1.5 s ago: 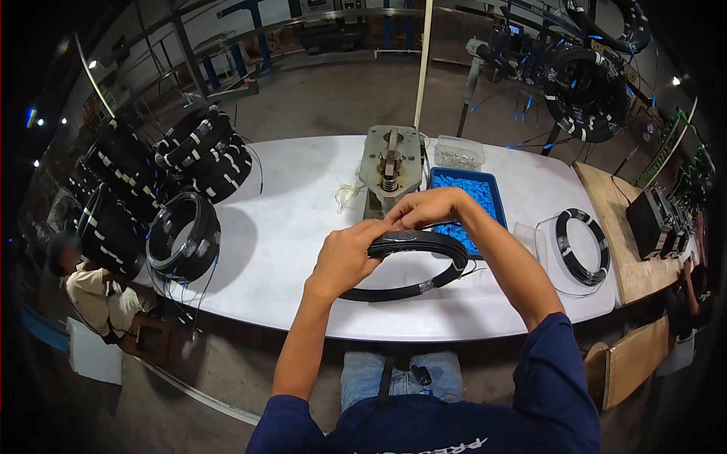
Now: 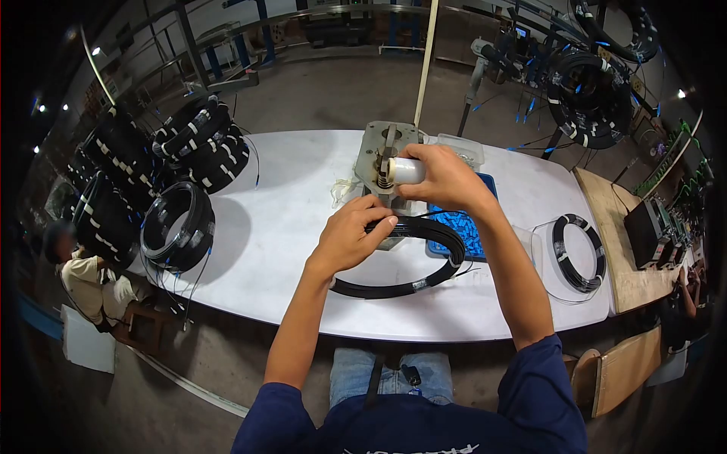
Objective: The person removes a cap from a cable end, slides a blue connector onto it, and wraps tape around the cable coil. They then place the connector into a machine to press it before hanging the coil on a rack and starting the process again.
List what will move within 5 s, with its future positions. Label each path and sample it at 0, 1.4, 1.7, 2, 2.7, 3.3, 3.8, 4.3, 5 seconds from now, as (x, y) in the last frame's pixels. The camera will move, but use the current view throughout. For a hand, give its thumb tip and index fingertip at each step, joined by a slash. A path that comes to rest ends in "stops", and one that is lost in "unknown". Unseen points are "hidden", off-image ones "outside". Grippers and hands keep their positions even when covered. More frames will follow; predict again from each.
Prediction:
roll of clear tape: (404, 170) (413, 191) (398, 248) (394, 265) (404, 263) (390, 250) (387, 263) (393, 272) (398, 260)
left hand: (391, 221)/(389, 218) (395, 215)/(386, 208) (385, 205)/(382, 202) (387, 201)/(391, 198) (395, 203)/(399, 201) (403, 220)/(392, 198) (395, 220)/(380, 199) (402, 219)/(386, 199) (374, 221)/(374, 204)
right hand: (401, 192)/(405, 167) (407, 211)/(417, 189) (397, 261)/(400, 231) (393, 279)/(395, 240) (403, 280)/(407, 244) (389, 260)/(397, 228) (389, 269)/(389, 241) (396, 280)/(396, 257) (395, 272)/(400, 250)

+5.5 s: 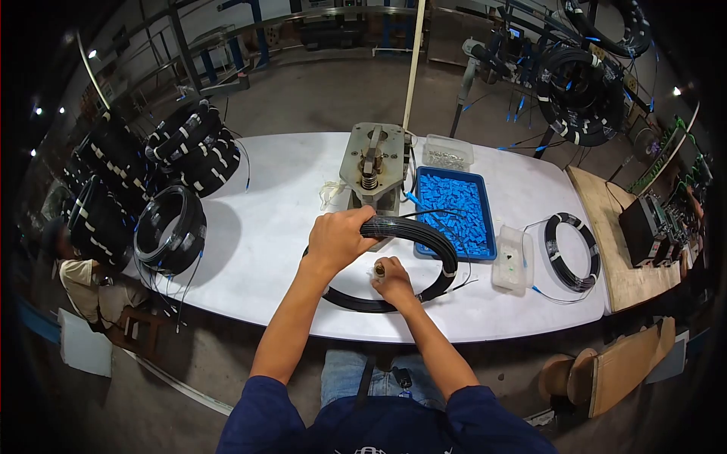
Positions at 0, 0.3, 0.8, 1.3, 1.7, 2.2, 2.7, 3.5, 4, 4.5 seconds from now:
black cable coil: (381, 263) (378, 264) (370, 264) (362, 268) (365, 265) (368, 261) (349, 267) (348, 270) (360, 264) (362, 257)
left hand: (381, 235)/(369, 222) (364, 228)/(357, 223) (335, 230)/(332, 225) (304, 258)/(302, 265) (319, 273)/(309, 263) (317, 248)/(314, 256) (302, 275)/(300, 283) (312, 267)/(305, 231) (370, 248)/(364, 232) (357, 229)/(357, 217)
right hand: (373, 282)/(378, 265) (370, 287)/(377, 262) (412, 295)/(415, 292) (408, 271)/(424, 247) (415, 252)/(422, 250) (416, 253)/(422, 244) (397, 269)/(403, 271) (344, 255)/(334, 217) (380, 240)/(379, 219) (380, 277)/(383, 255)

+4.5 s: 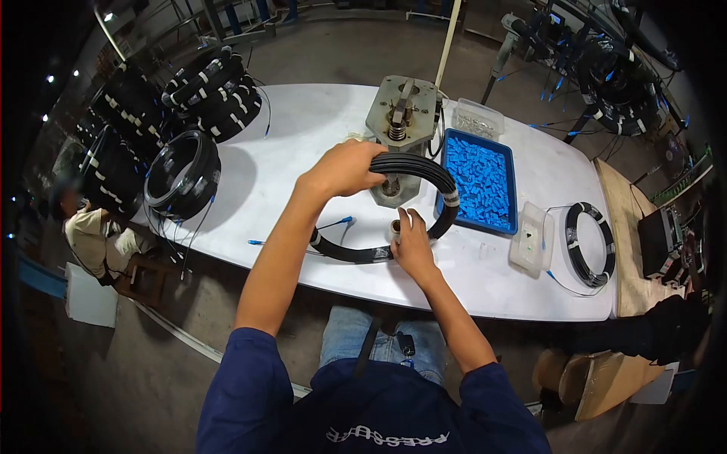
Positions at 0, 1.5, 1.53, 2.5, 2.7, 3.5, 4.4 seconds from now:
roll of clear tape: (398, 229) (385, 202) (384, 202) (389, 198) (391, 200) (397, 210) (410, 196)
left hand: (380, 178)/(381, 167) (377, 180)/(384, 163) (377, 180)/(383, 163) (385, 163)/(385, 155) (391, 164)/(394, 167) (399, 163)/(399, 163) (406, 172)/(404, 167)
right hand: (397, 235)/(403, 211) (382, 197)/(383, 180) (383, 199)/(384, 181) (394, 193)/(389, 173) (397, 194)/(393, 175) (404, 207)/(397, 187) (413, 217)/(421, 183)

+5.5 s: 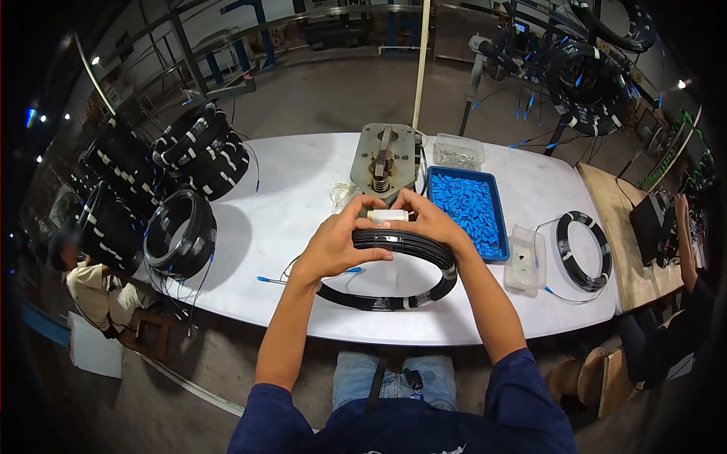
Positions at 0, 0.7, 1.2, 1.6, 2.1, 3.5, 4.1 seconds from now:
roll of clear tape: (389, 217) (390, 246) (383, 247) hidden hidden (411, 261) (394, 279)
left hand: (389, 254)/(378, 213) (394, 243)/(383, 218) (378, 243)/(371, 218) (374, 239)/(372, 215) (373, 241)/(365, 217) (385, 223)/(370, 208) (382, 221)/(366, 212)
right hand: (384, 225)/(395, 212) (390, 237)/(393, 232) (385, 225)/(381, 238) (457, 224)/(460, 225) (377, 238)/(376, 219) (416, 265)/(414, 235) (398, 292)/(396, 265)

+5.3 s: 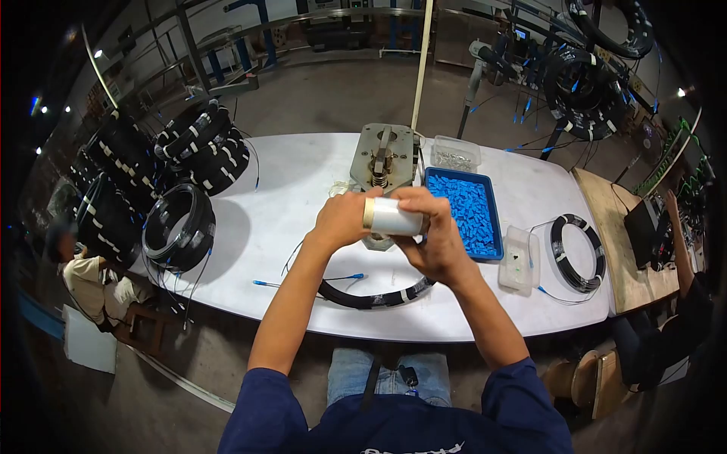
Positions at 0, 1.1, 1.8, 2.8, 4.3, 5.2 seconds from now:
black cable coil: (377, 259) (387, 274) (390, 266) (386, 263) (387, 257) (385, 258)
roll of clear tape: (393, 217) (393, 209) hidden hidden (411, 256) (413, 259)
left hand: (378, 223)/(374, 201) (414, 266)/(385, 252) (408, 257)/(393, 240) (411, 249)/(396, 233) (410, 241)/(386, 239) (396, 239)/(383, 230)
right hand: (387, 236)/(406, 202) (390, 221)/(401, 198) (392, 253)/(397, 239) (387, 260)/(381, 249) (404, 264)/(400, 241) (439, 217)/(425, 217)

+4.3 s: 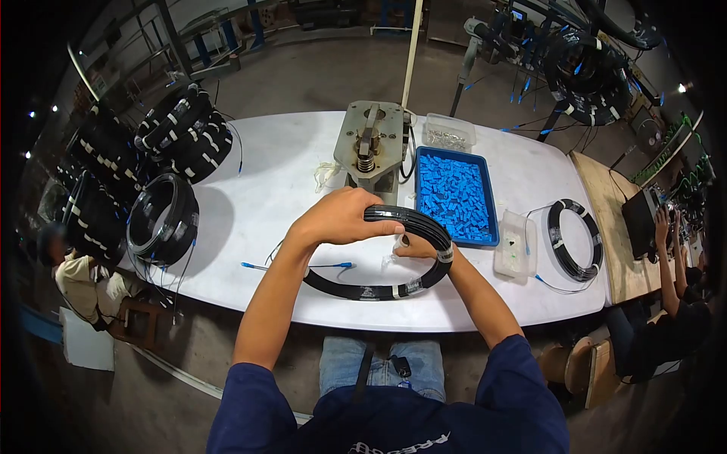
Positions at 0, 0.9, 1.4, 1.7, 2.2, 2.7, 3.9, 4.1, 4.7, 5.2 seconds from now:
black cable coil: (373, 253) (371, 251) (388, 287) (397, 296) (501, 263) (605, 109) (590, 83) (590, 83) hidden hidden
roll of clear tape: (401, 242) (404, 245) (404, 245) (404, 245) (404, 245) (404, 245) (404, 245) (404, 245) (406, 243) (454, 233)
left hand: (399, 233)/(373, 229) (384, 229)/(370, 218) (331, 264)/(314, 261) (332, 279)/(328, 284) (383, 262)/(387, 286) (556, 123)/(550, 135) (526, 138)/(521, 147) (482, 212)/(482, 225) (346, 270)/(340, 274) (442, 212)/(442, 216)
right hand: (394, 251)/(389, 226) (431, 204)/(416, 203) (435, 277)/(448, 274) (440, 300)/(445, 295) (516, 318)/(525, 299) (606, 186)/(610, 189) (558, 157)/(561, 155) (504, 204)/(502, 201) (396, 253)/(414, 232) (476, 223)/(470, 219)

